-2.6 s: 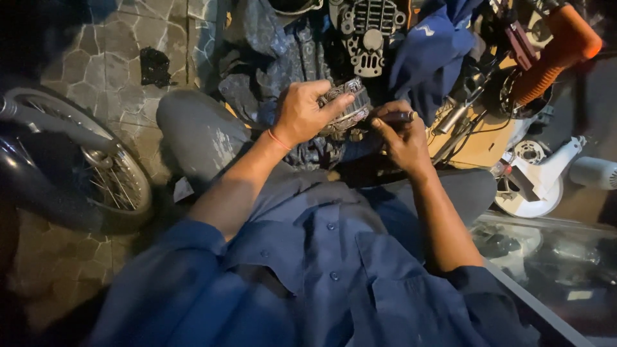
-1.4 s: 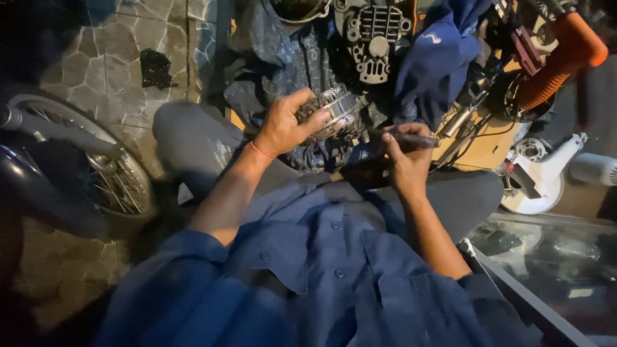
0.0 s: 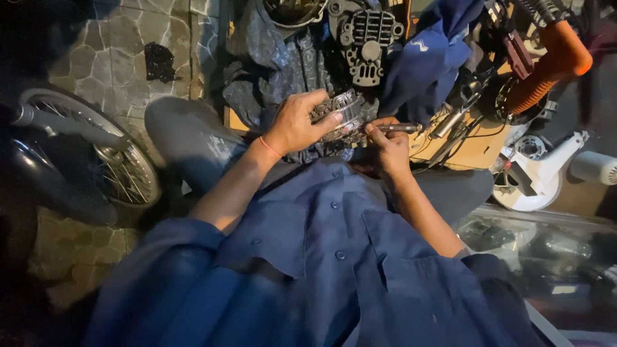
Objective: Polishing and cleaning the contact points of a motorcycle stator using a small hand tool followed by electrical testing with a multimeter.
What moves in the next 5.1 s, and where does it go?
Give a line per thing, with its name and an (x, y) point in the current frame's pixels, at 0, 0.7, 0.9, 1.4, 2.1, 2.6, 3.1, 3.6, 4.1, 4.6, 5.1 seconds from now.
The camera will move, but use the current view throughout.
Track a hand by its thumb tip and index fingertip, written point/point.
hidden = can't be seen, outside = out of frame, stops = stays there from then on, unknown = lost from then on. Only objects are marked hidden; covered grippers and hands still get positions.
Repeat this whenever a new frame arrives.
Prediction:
ring-shaped wound stator: (340, 117) (340, 114) (340, 112) (339, 113) (341, 110) (348, 108) stops
small dark hand file: (393, 127) (393, 128) (393, 126) (392, 128) (400, 131) (408, 126) (392, 116) stops
left hand: (340, 115)/(323, 113) (342, 107)/(318, 109) (344, 111)/(320, 112) (343, 110)/(318, 110) (348, 102)/(321, 106) (362, 98)/(335, 104) stops
right hand: (367, 126)/(372, 127) (368, 123)/(372, 125) (363, 123)/(369, 126) (367, 123)/(373, 124) (376, 125)/(382, 126) (381, 123)/(394, 119) (371, 123)/(374, 115) stops

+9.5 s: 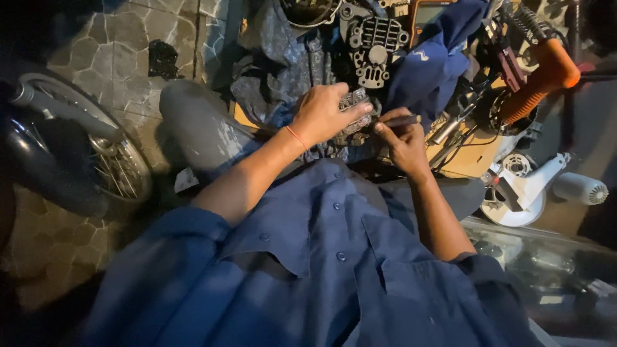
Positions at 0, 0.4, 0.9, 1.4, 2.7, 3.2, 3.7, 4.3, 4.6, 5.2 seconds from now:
ring-shaped wound stator: (354, 113) (335, 115) (326, 131) (348, 119) (345, 126) (344, 128) (343, 127) (346, 137) (349, 138) (351, 140)
small dark hand file: (398, 121) (434, 129) (372, 143) (378, 136) (405, 148) (409, 149) (404, 134) (388, 163) (370, 160) (371, 158)
left hand: (367, 109)/(337, 110) (352, 111)/(323, 119) (291, 93)/(302, 111) (335, 77)/(348, 68) (336, 128)/(336, 81) (332, 120)/(333, 82) (324, 115)/(324, 81) (334, 129)/(332, 92) (347, 130)/(334, 94) (352, 135)/(338, 98)
right hand: (376, 128)/(380, 123) (419, 131)/(421, 123) (364, 154)/(361, 153) (373, 161)/(379, 147) (375, 153)/(376, 138) (377, 157)/(380, 139) (399, 141)/(393, 143) (383, 173)/(391, 157) (365, 164)/(374, 155) (363, 163)/(372, 156)

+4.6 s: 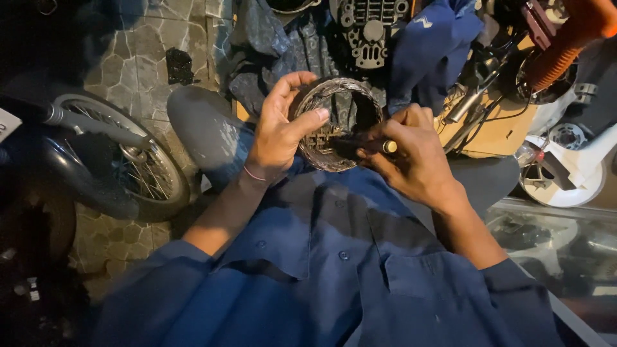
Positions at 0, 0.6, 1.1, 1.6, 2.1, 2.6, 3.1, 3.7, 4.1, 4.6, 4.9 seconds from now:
ring-shaped wound stator: (337, 124) (339, 126) (340, 124) (339, 124) (338, 125) (337, 125) (337, 124) (334, 108) (327, 114) (328, 141) (327, 135)
small dark hand file: (364, 145) (366, 143) (366, 144) (368, 145) (363, 150) (361, 151) (361, 151) (433, 111) (373, 123) (359, 121) (409, 113)
left hand: (332, 116)/(317, 78) (337, 121)/(321, 82) (339, 123)/(321, 81) (340, 122)/(322, 81) (339, 123)/(320, 82) (334, 122)/(317, 83) (336, 122)/(318, 82) (328, 117)/(298, 73) (313, 136)/(304, 129) (306, 107)/(307, 125) (289, 98)/(295, 127)
right hand: (359, 150)/(367, 139) (358, 149)/(366, 140) (358, 148)/(364, 140) (359, 149)/(364, 141) (357, 155)/(360, 151) (358, 153)/(360, 151) (357, 154)/(359, 151) (412, 117)/(414, 108) (351, 140)/(349, 130) (350, 133)/(339, 123) (401, 106)/(393, 115)

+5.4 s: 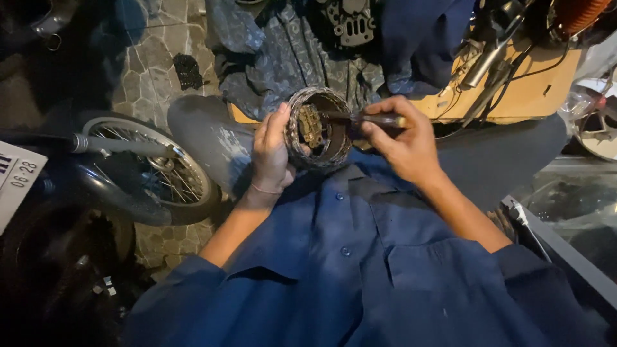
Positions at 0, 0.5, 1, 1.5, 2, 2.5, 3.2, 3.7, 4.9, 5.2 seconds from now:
small dark hand file: (368, 119) (356, 118) (342, 128) stops
right hand: (362, 129)/(368, 114) (348, 119)/(348, 111) (336, 129)/(332, 122) stops

